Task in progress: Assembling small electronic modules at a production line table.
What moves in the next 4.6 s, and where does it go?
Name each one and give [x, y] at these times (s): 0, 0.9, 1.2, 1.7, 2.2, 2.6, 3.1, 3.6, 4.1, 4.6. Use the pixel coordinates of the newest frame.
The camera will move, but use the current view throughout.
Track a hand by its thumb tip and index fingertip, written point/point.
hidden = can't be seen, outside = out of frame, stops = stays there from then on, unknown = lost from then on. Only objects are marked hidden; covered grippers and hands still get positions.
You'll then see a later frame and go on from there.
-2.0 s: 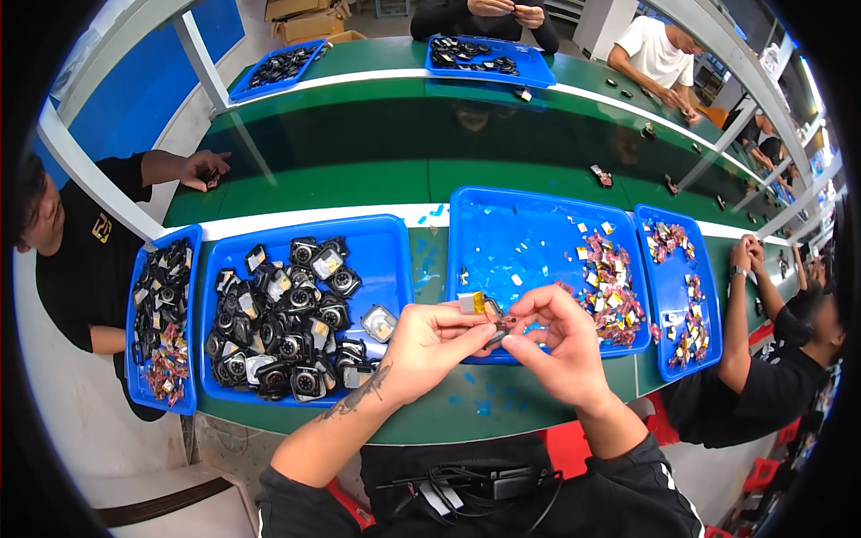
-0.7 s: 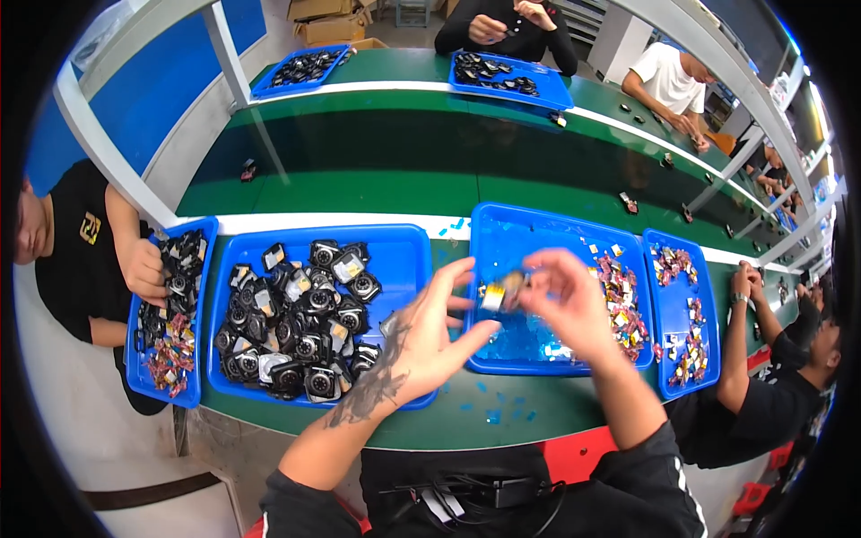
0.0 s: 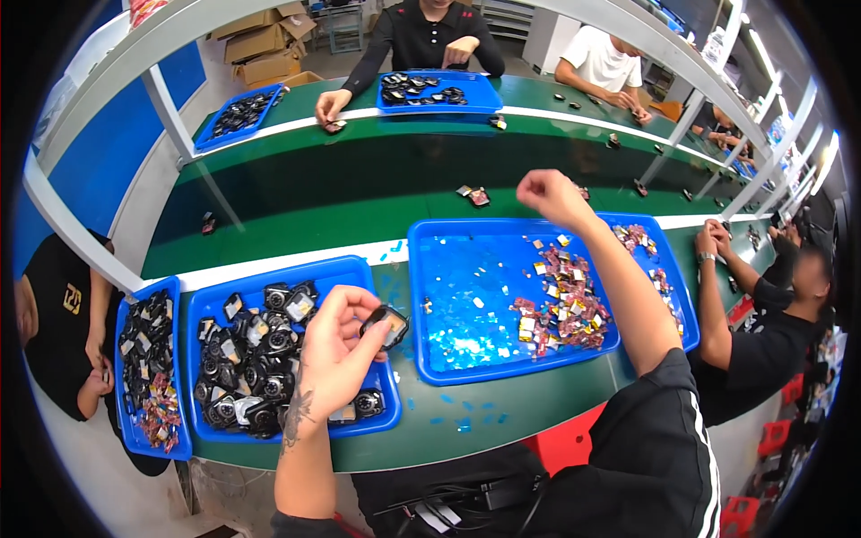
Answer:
black plastic module casing: [385, 325] [419, 321] [437, 350] [430, 333] [426, 331] [429, 333] [433, 317] [452, 317] [456, 326] [437, 312]
red circuit board with battery: hidden [492, 333] [469, 341] [457, 366] [464, 347] [461, 356] [454, 336] [460, 339] stops
left hand: [389, 324]/[379, 314] [456, 353]/[461, 317] [447, 356]/[465, 344] [467, 364]/[465, 351] [460, 357]/[459, 348] [460, 353]/[465, 351] [431, 333]/[419, 282] [453, 343]/[453, 301] [452, 349]/[459, 307] [442, 340]/[455, 318]
right hand: [525, 203]/[526, 198] [514, 310]/[511, 313] [473, 329]/[462, 326] [470, 349]/[476, 342] [466, 340]/[477, 337] [482, 337]/[460, 320] [460, 341]/[459, 328] [462, 333]/[461, 325] [465, 338]/[474, 324] [473, 338]/[475, 328]

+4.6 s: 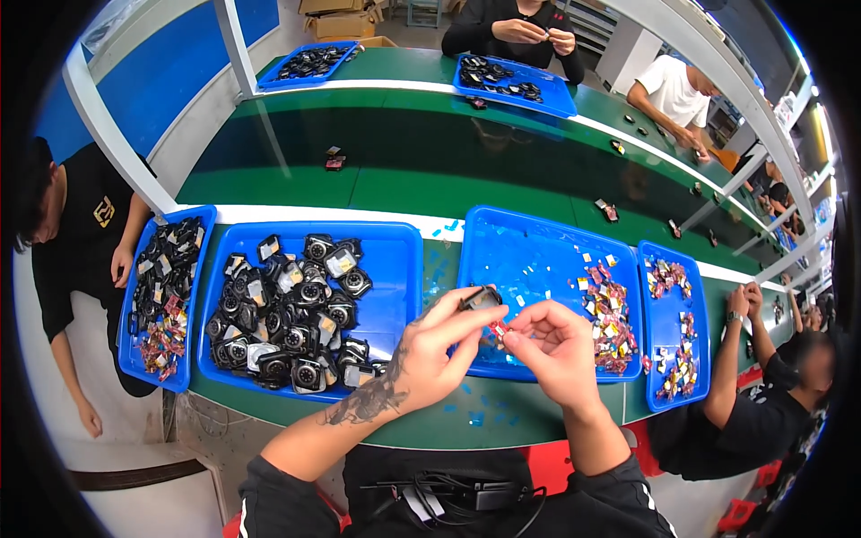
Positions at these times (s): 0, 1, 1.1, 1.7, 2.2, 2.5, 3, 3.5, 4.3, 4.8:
black plastic module casing: [482, 300] [490, 318] [492, 318] [509, 325] [532, 235] [555, 182] [579, 199] stops
red circuit board with battery: [496, 331] [498, 328] [497, 328] [533, 329] [511, 236] [537, 189] [578, 192] stops
black plastic module casing: hidden hidden hidden hidden hidden [346, 254] [439, 276] [454, 318] [459, 301] [450, 290]
red circuit board with battery: hidden hidden hidden hidden hidden hidden hidden hidden [529, 365] [506, 347]
left hand: [480, 329]/[498, 309] [491, 348]/[498, 320] [492, 347]/[498, 317] [497, 346]/[485, 301] [420, 300]/[418, 263] [349, 291]/[347, 260] [425, 304]/[428, 289] [461, 329]/[464, 314] [477, 329]/[491, 313] [467, 318]/[482, 305]
right hand: [509, 334]/[513, 325] [508, 334]/[527, 316] [508, 334]/[528, 315] [508, 341]/[521, 310] [525, 245]/[534, 217] [532, 194]/[547, 184] [518, 281]/[510, 278] [531, 331]/[546, 312] [564, 320]/[565, 315] [517, 347]/[509, 338]

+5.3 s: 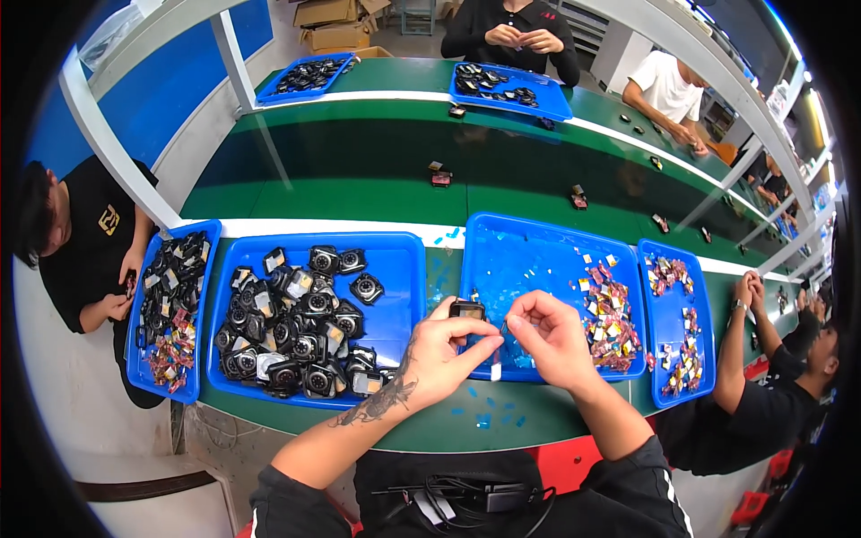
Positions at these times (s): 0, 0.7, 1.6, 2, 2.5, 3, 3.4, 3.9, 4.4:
black plastic module casing: [467, 312] [467, 307] [492, 310] [495, 311] [508, 317] [497, 308] [495, 317] [496, 327] [499, 310]
red circuit board with battery: [495, 352] [497, 350] [494, 348] [497, 350] [499, 356] [496, 338] [507, 346] [506, 346] [505, 334]
left hand: [497, 346]/[496, 329] [492, 338]/[494, 333] [483, 334]/[493, 291] [488, 336]/[495, 294] [487, 343]/[500, 304] [478, 330]/[486, 286] [487, 344]/[503, 324] [486, 353]/[493, 345] [489, 344]/[504, 314]
right hand: [512, 319]/[510, 317] [526, 320]/[517, 301] [498, 327]/[498, 315] [499, 328]/[498, 320] [500, 328]/[520, 328] [502, 346]/[507, 330] [516, 339]/[511, 333] [511, 340]/[509, 333] [507, 335]/[523, 323]

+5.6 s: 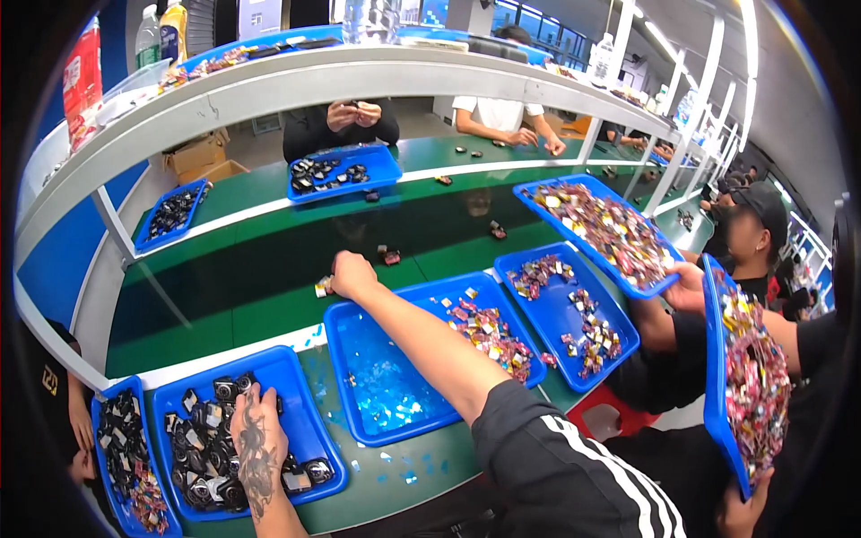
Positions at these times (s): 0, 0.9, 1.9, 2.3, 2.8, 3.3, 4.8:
black plastic module casing: hidden [325, 392] [318, 407] [339, 408] [315, 400] [324, 390] [324, 400]
red circuit board with battery: [549, 359] [550, 356] [378, 406] [394, 392] [376, 417] [370, 410] [375, 410]
left hand: [264, 413]/[267, 388] [308, 393]/[307, 373] [376, 418]/[369, 408] [376, 419]/[371, 412] [370, 408]/[369, 400] [357, 403]/[350, 367] [361, 413]/[366, 391]
right hand: [332, 287]/[339, 269] [552, 355]/[555, 347] [379, 406]/[379, 400] [374, 398]/[378, 399] [374, 403]/[364, 391] [368, 396]/[364, 384] [383, 404]/[379, 398]

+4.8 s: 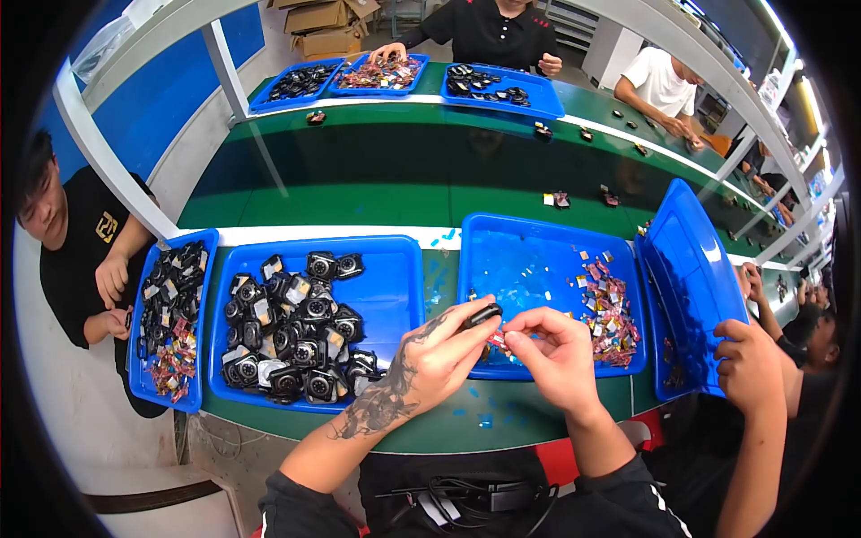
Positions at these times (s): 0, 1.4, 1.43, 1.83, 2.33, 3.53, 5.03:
black plastic module casing: [482, 316] [490, 312] [483, 308] [492, 172] [553, 203] stops
red circuit board with battery: [498, 342] [504, 327] [499, 324] [469, 185] hidden [545, 198] [545, 198]
black plastic module casing: hidden hidden hidden hidden hidden [340, 243] [469, 275]
left hand: [479, 339]/[499, 317] [487, 331]/[473, 271] [487, 328]/[471, 267] [385, 287]/[370, 251] [326, 294]/[338, 262] [348, 248]/[352, 231] [491, 297]/[502, 282]
right hand: [507, 338]/[505, 330] [500, 324]/[504, 293] [502, 319]/[504, 290] [472, 190]/[489, 172] [483, 239]/[496, 230] [557, 298]/[557, 295] [543, 295]/[551, 288]

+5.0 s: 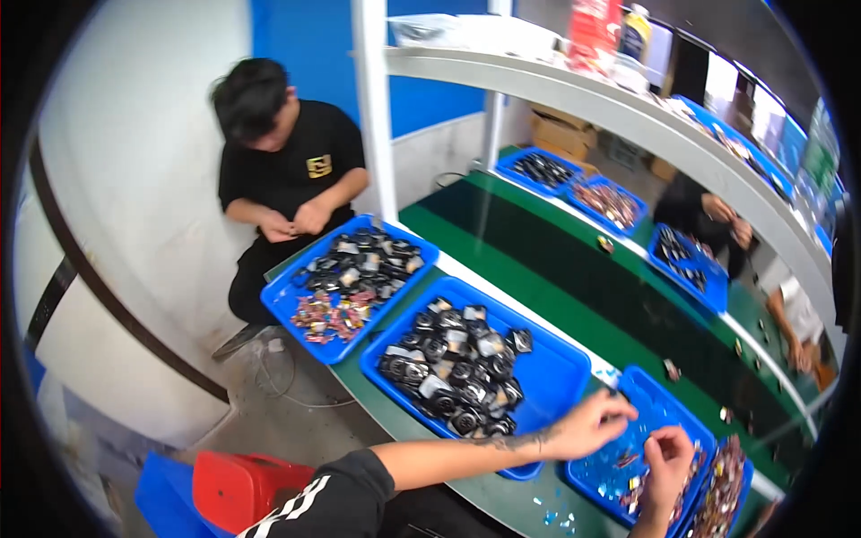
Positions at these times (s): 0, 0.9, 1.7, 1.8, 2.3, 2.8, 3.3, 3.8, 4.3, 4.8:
black plastic module casing: [618, 401] [589, 404] [604, 422] [604, 422] [615, 426] [619, 431] [620, 416] [622, 428] [615, 429] [599, 427]
red circuit board with battery: hidden hidden [593, 449] [593, 449] [602, 448] [612, 450] [618, 438] [623, 453] [618, 450] [608, 442]
left hand: [622, 423]/[634, 417] [599, 421]/[599, 420] [600, 427]/[612, 414] [599, 427]/[613, 414] [604, 432]/[620, 424] [605, 445]/[625, 427] [609, 423]/[623, 407] [610, 452]/[634, 433] [606, 450]/[621, 433] [594, 444]/[609, 432]
right hand: [647, 441]/[655, 438] [617, 438]/[625, 436] [608, 442]/[612, 430] [608, 442]/[612, 430] [615, 441]/[621, 436] [616, 442]/[621, 437] [618, 451]/[636, 441] [638, 445]/[640, 443] [629, 444]/[632, 439] [622, 440]/[620, 437]

